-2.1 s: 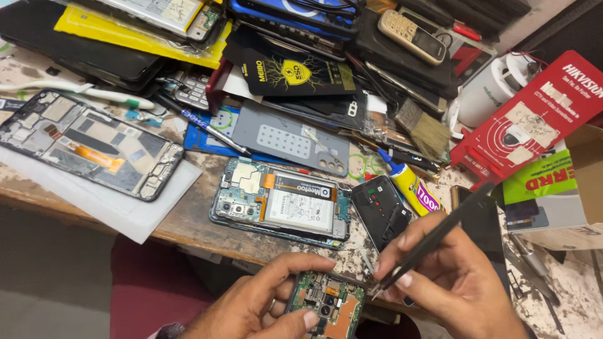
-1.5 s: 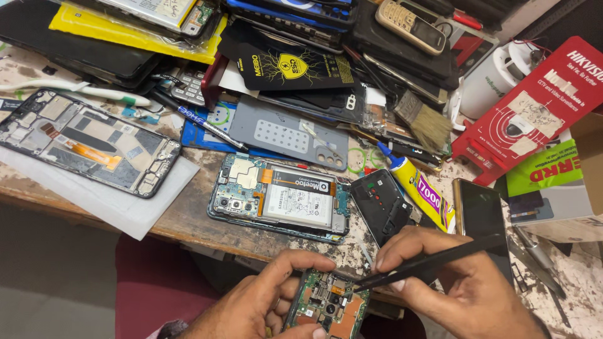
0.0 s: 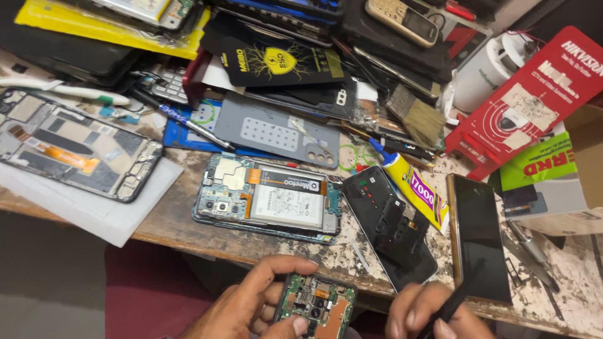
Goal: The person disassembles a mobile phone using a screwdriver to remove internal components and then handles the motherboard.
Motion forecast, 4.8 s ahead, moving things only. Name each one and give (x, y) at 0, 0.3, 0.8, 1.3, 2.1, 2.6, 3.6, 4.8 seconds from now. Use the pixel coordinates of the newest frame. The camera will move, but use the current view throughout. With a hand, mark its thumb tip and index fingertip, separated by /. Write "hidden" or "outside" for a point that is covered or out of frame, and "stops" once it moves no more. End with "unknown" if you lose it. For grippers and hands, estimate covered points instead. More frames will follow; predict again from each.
opened smartphone with green and copper motherboard: (316, 309) (316, 309) (317, 310) (324, 316) (328, 324) (327, 323) (331, 336) outside
black tweezers: (454, 301) (404, 321) (404, 321) (420, 300) (477, 311) (450, 301) (422, 279) (427, 268)
left hand: (301, 320)/(307, 265) (303, 320)/(307, 263) (305, 326)/(309, 267) outside/(318, 305) outside/(324, 313) outside/(324, 314) outside/(326, 315) outside/(345, 330)
right hand: (440, 327)/(417, 322) (383, 322)/(375, 294) (380, 328)/(365, 299) (395, 313)/(377, 308) (438, 318)/(440, 300) (423, 303)/(423, 290) (405, 285)/(405, 279) (400, 285)/(407, 282)

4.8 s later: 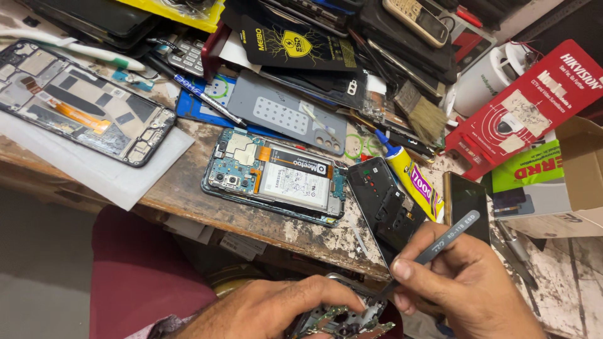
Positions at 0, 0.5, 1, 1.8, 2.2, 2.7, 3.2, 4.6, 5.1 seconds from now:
opened smartphone with green and copper motherboard: (341, 316) (352, 326) (343, 317) (326, 309) (327, 305) (329, 308) (330, 304) (323, 304) (318, 307)
black tweezers: (429, 254) (425, 250) (418, 239) (444, 243) (386, 318) (371, 324) (377, 322) (378, 302) (375, 302)
left hand: (334, 338)/(355, 302) outside/(372, 308) (331, 331)/(359, 278) (308, 307)/(326, 265) (315, 303)/(330, 262) (321, 298)/(334, 266) (311, 300)/(319, 260) (308, 317)/(316, 247) (303, 310)/(316, 246)
right hand: (402, 268)/(408, 267) (396, 265)/(408, 265) (382, 264)/(391, 263) (416, 239)/(414, 241) (356, 301)/(360, 281) (345, 307)/(353, 288) (348, 298)/(360, 287) (342, 303)/(350, 270) (342, 302)/(349, 271)

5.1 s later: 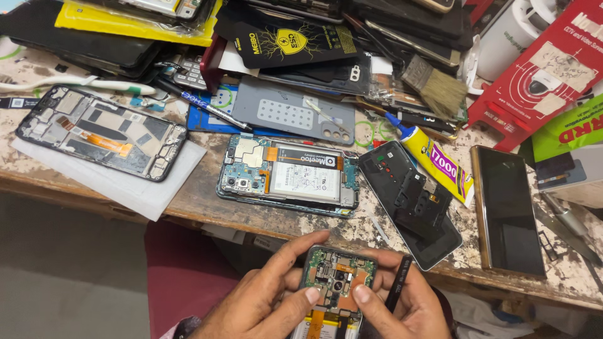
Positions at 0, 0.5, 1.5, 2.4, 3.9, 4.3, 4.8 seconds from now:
black tweezers: (398, 285) (395, 287) (394, 283) (384, 296) (393, 256) (389, 254) (387, 258)
left hand: (313, 297)/(322, 235) (297, 297)/(318, 239) (315, 307)/(316, 236) (317, 309)/(317, 234) (329, 304)/(326, 239) stops
right hand: (363, 288)/(369, 256) (359, 291)/(367, 258) (359, 289)/(363, 252) (351, 306)/(367, 257) (369, 280)/(368, 256) stops

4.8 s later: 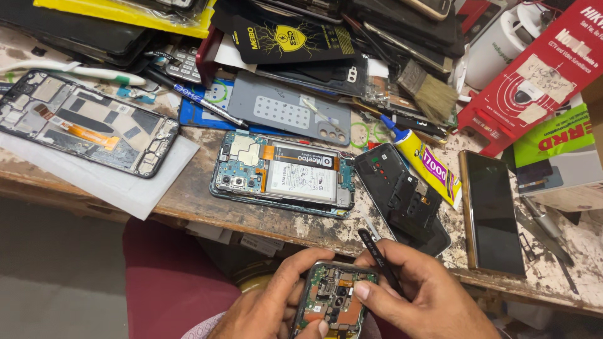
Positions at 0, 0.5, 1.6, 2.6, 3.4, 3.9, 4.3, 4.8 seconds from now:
opened smartphone with green and copper motherboard: (336, 301) (336, 304) (335, 303) (336, 304) (340, 298) (331, 282) (317, 241) (334, 240)
black tweezers: (381, 264) (377, 267) (373, 272) (382, 276) (402, 280) (421, 278) (591, 242) (542, 229)
left hand: (325, 316)/(323, 245) (324, 320)/(323, 250) (323, 322)/(321, 248) (322, 322)/(321, 249) (327, 314)/(320, 242) (301, 276)/(305, 242) (305, 250)/(293, 181) (318, 241)/(312, 167)
right hand: (363, 288)/(360, 262) (366, 295)/(357, 259) (363, 290)/(362, 275) (366, 295)/(358, 264) (372, 291)/(366, 258) (395, 290)/(394, 257) (584, 249)/(595, 238) (535, 238)/(540, 227)

